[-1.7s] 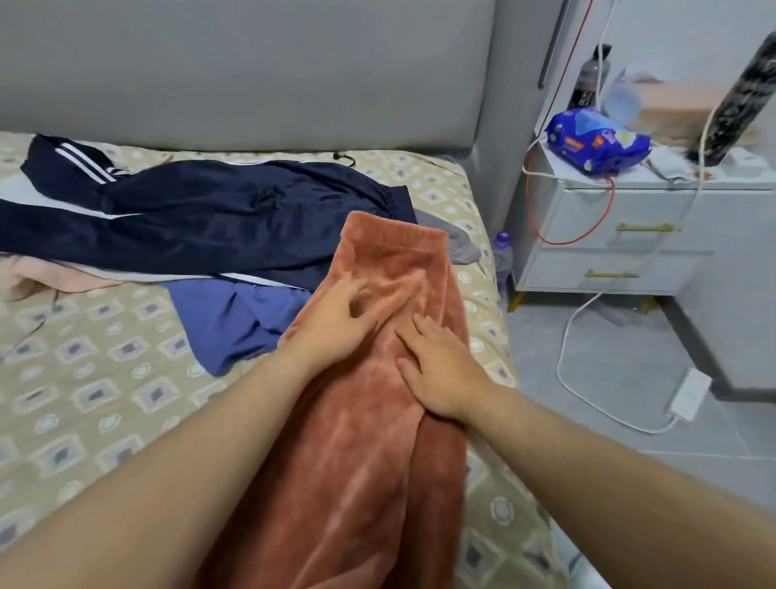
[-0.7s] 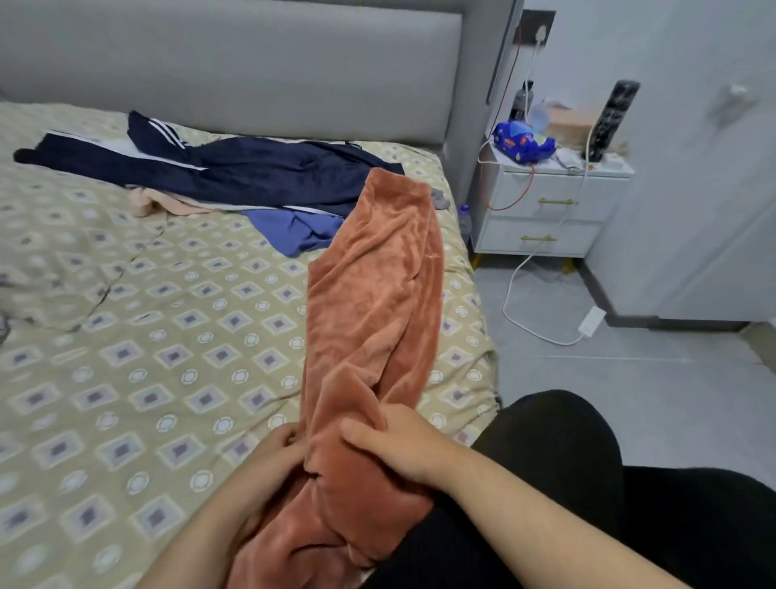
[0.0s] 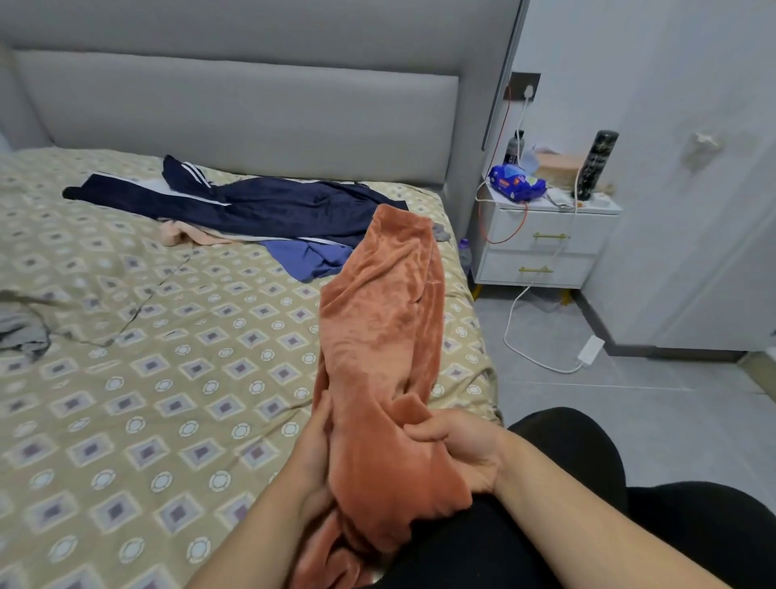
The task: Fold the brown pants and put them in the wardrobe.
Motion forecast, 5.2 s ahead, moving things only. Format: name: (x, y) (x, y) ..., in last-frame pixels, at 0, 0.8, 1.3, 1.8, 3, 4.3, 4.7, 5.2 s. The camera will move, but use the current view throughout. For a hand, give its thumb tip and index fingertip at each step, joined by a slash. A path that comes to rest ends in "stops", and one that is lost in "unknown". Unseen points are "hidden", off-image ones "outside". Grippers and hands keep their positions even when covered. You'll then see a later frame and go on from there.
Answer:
brown fleece pants: (378, 383) (386, 382) (387, 379) (389, 361) (386, 365) (379, 356) (374, 381) (373, 403)
left hand: (346, 380)/(378, 390) (353, 407)/(370, 408) (369, 364)/(375, 369) (375, 334)/(377, 346) (364, 374)/(367, 376) (340, 389)/(345, 400) (322, 410)/(335, 400) (338, 439)/(350, 423)
right hand: (394, 434)/(364, 427) (432, 400)/(426, 391) (421, 386)/(414, 383) (413, 375)/(398, 377) (423, 391)/(419, 389) (406, 375)/(403, 386) (400, 393)/(394, 406) (388, 411)/(377, 416)

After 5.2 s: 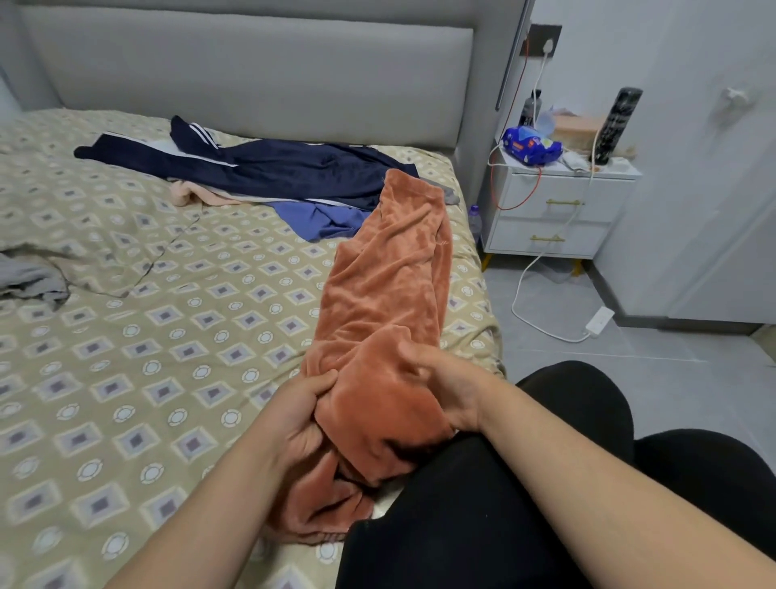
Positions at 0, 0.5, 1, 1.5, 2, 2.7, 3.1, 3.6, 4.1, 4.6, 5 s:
brown fleece pants: (376, 346) (381, 332) (370, 333) (369, 332) (386, 325) (374, 335) (362, 340) (361, 359) (353, 359) (362, 347) (371, 329)
left hand: (342, 378)/(353, 365) (390, 377)/(381, 354) (306, 339)/(305, 348) (335, 395)/(358, 403) (356, 324)/(330, 295) (343, 360)/(345, 377) unknown
right hand: (389, 351)/(380, 359) (423, 326)/(403, 330) (405, 374)/(405, 382) (413, 393)/(416, 389) (433, 379)/(424, 382) (414, 344)/(405, 357) (385, 395)/(375, 379) (398, 431)/(400, 399) (377, 448)/(375, 386) (390, 388)/(396, 389) (400, 332)/(395, 333)

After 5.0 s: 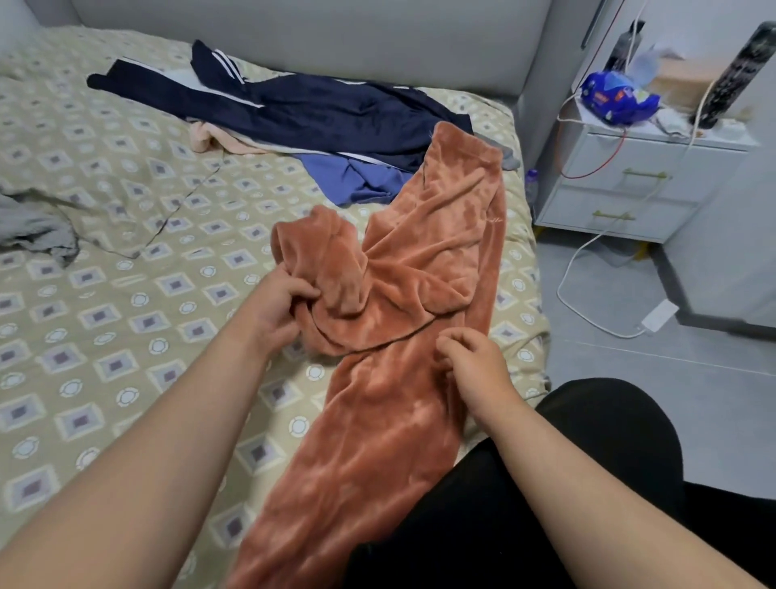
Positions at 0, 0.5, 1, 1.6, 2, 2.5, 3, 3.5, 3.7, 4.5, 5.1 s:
brown fleece pants: (403, 334) (397, 369) (399, 393) (388, 406) (382, 408) (432, 324) (437, 306) (434, 300) (430, 295) (433, 295) (438, 285)
left hand: (320, 300)/(330, 262) (350, 454)/(356, 474) (356, 495)/(361, 478) (313, 445)/(321, 454) (322, 549)/(334, 521) (379, 334)/(411, 328) (440, 358)/(428, 315) (419, 344)/(425, 349) (428, 344)/(405, 332) (445, 281)/(426, 287) (452, 286)/(436, 288)
right hand: (437, 340)/(431, 343) (424, 391)/(421, 370) (466, 412)/(460, 404) (403, 560)/(407, 576) (383, 525)/(395, 536) (486, 336)/(487, 319) (489, 365)/(496, 308) (524, 256)/(486, 262) (482, 292)/(469, 302) (465, 293)/(465, 290) (477, 300)/(468, 317)

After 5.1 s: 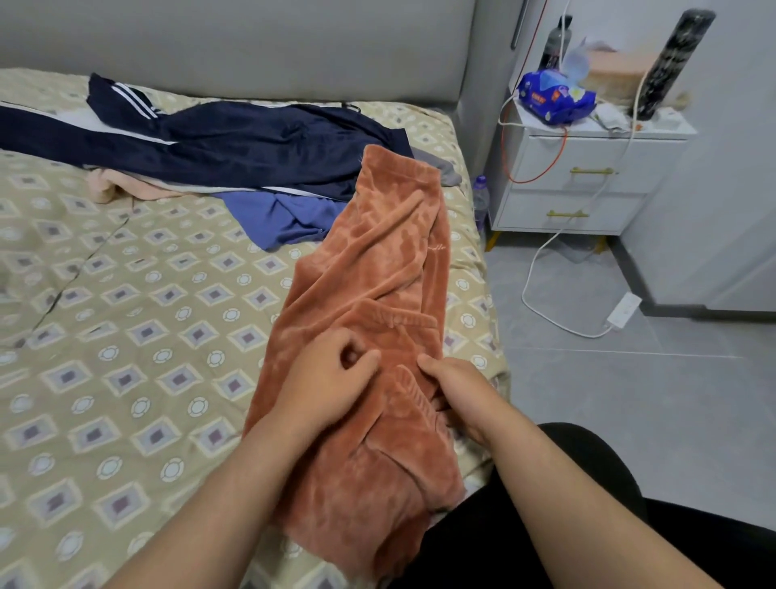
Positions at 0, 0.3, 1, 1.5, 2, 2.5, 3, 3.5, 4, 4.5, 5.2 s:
brown fleece pants: (370, 346) (364, 350) (371, 347) (379, 319) (384, 270) (379, 268) (381, 264) (385, 298) (393, 423) (389, 430) (400, 416)
left hand: (380, 353)/(364, 354) (402, 415)/(389, 418) (368, 350)/(372, 323) (353, 288)/(367, 278) (379, 305)/(381, 263) (379, 176)/(371, 185) (333, 336)/(325, 326) (344, 341)/(351, 352) (360, 496)/(360, 503) outside/(337, 544) (361, 520)/(338, 417)
right hand: (418, 354)/(411, 372) (410, 366)/(405, 368) (405, 359)/(403, 348) (420, 312)/(415, 296) (416, 318)/(416, 268) (431, 223)/(411, 235) (396, 318)/(389, 321) (424, 340)/(423, 357) (455, 496)/(445, 468) (450, 503)/(435, 475) (470, 498)/(460, 453)

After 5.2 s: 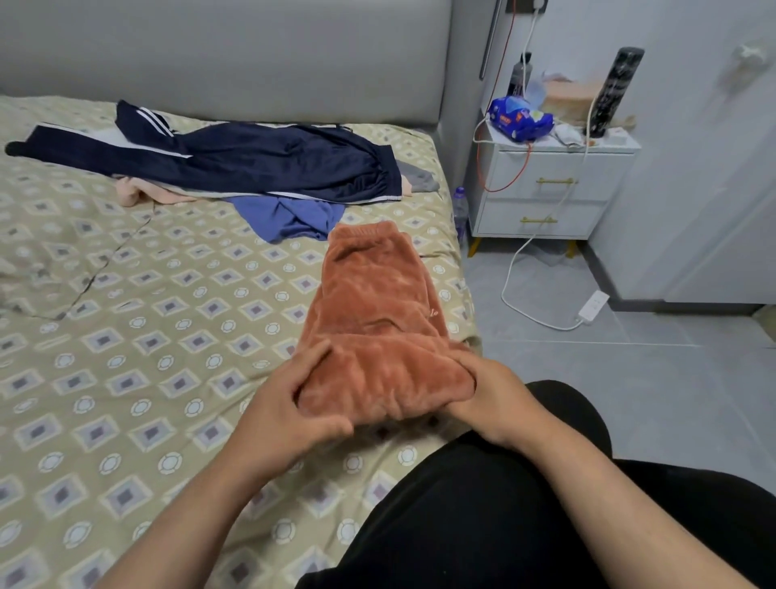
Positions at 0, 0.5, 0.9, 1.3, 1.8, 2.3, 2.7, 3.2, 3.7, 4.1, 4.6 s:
brown fleece pants: (378, 334) (384, 386) (402, 386) (389, 343) (388, 324) (381, 323) (376, 329) (376, 329) (380, 346) (389, 340) (477, 285)
left hand: (349, 410)/(332, 336) (305, 435)/(301, 411) (357, 414)/(354, 396) (330, 326)/(335, 324) (376, 277)/(364, 239) (381, 318)/(370, 280) (370, 311)/(360, 279) (363, 308)/(338, 279) (358, 318)/(358, 339) (365, 316)/(375, 334) (463, 250)/(459, 268)
right hand: (433, 399)/(422, 355) (489, 423)/(473, 394) (478, 355)/(479, 342) (441, 356)/(427, 324) (417, 311)/(420, 300) (406, 323)/(394, 288) (389, 308)/(398, 276) (387, 305)/(408, 275) (399, 325)/(399, 333) (406, 319)/(408, 322) (504, 279)/(490, 285)

